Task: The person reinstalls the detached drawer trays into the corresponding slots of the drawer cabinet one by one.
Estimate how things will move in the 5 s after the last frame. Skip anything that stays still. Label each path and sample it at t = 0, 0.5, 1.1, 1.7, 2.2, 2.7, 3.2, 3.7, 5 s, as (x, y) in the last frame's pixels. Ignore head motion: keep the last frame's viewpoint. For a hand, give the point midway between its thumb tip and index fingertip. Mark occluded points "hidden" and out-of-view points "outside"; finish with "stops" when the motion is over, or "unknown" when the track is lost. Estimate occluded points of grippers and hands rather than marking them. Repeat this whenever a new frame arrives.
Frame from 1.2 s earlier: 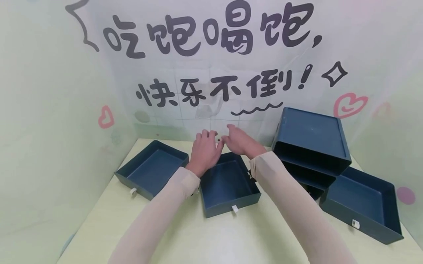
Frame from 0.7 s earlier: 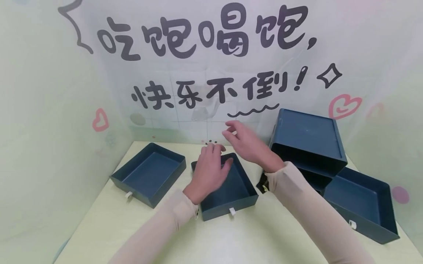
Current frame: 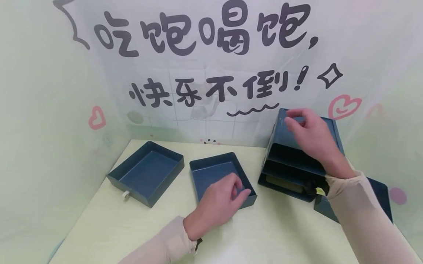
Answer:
dark blue drawer tray with white tab: (221, 180) (221, 180) (221, 180) (224, 181) (223, 182) (222, 185) (222, 183) (219, 183) (220, 190)
left hand: (239, 190) (238, 213) (227, 226) (224, 219) (222, 219) (224, 217) (219, 217) (211, 219) (195, 219)
right hand: (280, 114) (325, 112) (334, 124) (330, 125) (331, 125) (333, 128) (333, 129) (329, 132) (331, 139)

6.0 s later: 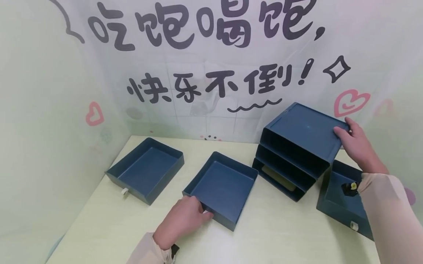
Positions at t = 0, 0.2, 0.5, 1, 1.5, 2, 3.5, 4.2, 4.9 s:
dark blue drawer tray with white tab: (222, 190) (223, 190) (222, 189) (224, 188) (227, 189) (233, 191) (238, 189) (244, 188) (244, 184)
left hand: (197, 217) (198, 217) (195, 215) (194, 213) (193, 211) (194, 209) (202, 203) (208, 198) (209, 192)
right hand: (337, 120) (335, 122) (335, 122) (337, 122) (340, 125) (340, 126) stops

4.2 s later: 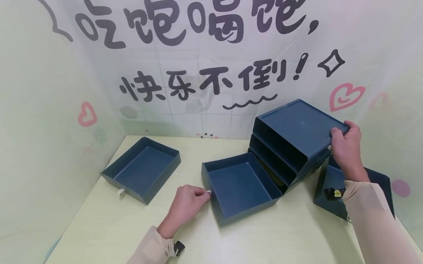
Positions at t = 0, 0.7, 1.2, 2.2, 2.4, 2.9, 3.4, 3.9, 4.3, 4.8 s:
dark blue drawer tray with white tab: (240, 186) (240, 182) (243, 182) (247, 181) (248, 181) (250, 183) (251, 183) (254, 181) stops
left hand: (204, 197) (205, 190) (208, 190) (213, 190) (215, 191) (219, 196) (222, 195) (229, 193) (234, 190) (234, 187)

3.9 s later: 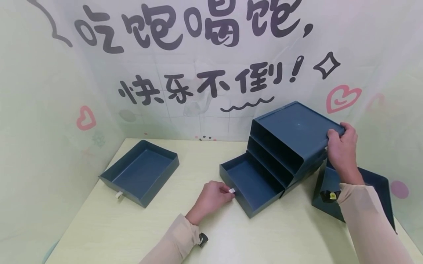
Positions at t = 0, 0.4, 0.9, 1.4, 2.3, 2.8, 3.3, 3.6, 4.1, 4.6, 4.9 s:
dark blue drawer tray with white tab: (251, 183) (253, 182) (254, 181) (255, 180) (257, 179) (259, 178) (260, 175) stops
left hand: (227, 195) (232, 192) (232, 189) (235, 187) (241, 183) (245, 181) (249, 177) (250, 177) (252, 176) (254, 175) (256, 174)

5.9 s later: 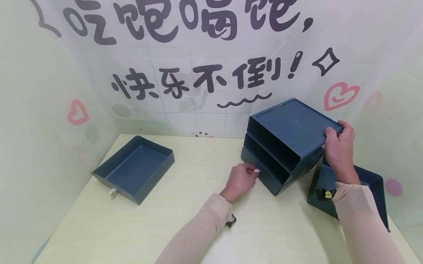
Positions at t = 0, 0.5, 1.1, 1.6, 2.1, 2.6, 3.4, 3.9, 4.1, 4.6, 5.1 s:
left hand: (251, 172) (237, 164) (205, 153) (174, 150) (147, 158) (115, 165) (104, 186) (107, 187) (109, 188) (111, 189) (114, 191)

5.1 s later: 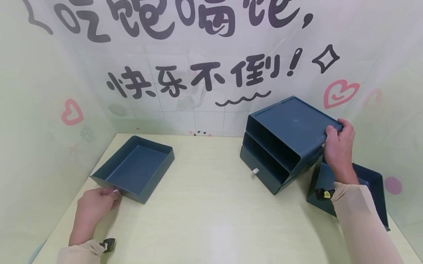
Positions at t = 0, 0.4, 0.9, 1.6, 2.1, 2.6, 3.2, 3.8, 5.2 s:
dark blue drawer tray with white tab: (134, 168) (134, 168) (133, 168) (139, 167) (145, 162) (158, 160) (177, 154) (199, 153) (226, 167)
left hand: (111, 192) (112, 191) (109, 189) (111, 186) (116, 182) (126, 178) (144, 172) (164, 170) (185, 179)

